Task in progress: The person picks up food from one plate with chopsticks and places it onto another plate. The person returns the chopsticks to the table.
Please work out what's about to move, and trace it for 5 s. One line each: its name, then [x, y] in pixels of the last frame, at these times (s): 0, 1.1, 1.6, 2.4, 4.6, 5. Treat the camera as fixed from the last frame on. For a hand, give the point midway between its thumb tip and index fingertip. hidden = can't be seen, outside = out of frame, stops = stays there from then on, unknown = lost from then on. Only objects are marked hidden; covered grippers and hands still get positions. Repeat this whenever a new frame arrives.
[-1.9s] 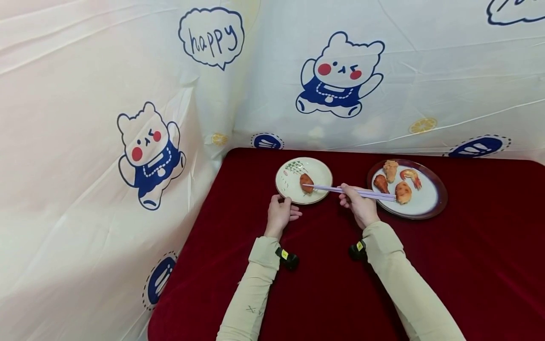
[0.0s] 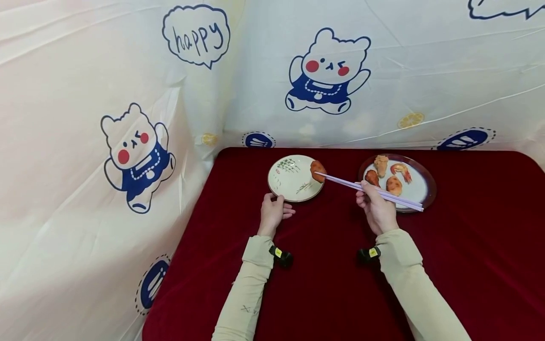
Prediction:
purple chopsticks: [369, 190] [441, 207] [464, 214] [475, 228] stops
reddish-brown chicken wing: [318, 171] [384, 170] [405, 173] [415, 185] [413, 193] [413, 193]
right hand: [353, 183] [426, 196] [449, 202] [459, 214] [455, 214] [451, 212]

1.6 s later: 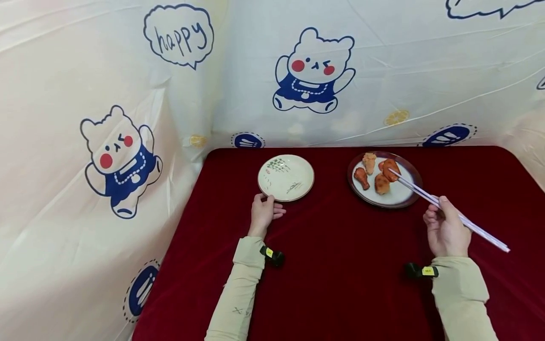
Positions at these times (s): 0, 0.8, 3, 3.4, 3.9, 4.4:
purple chopsticks: [448, 209] [459, 222] [460, 225] [458, 225] [452, 222] [448, 219]
reddish-brown chicken wing: [391, 170] [400, 182] [399, 190] stops
right hand: [433, 198] [443, 209] [439, 209] [435, 208] [430, 207] [425, 203]

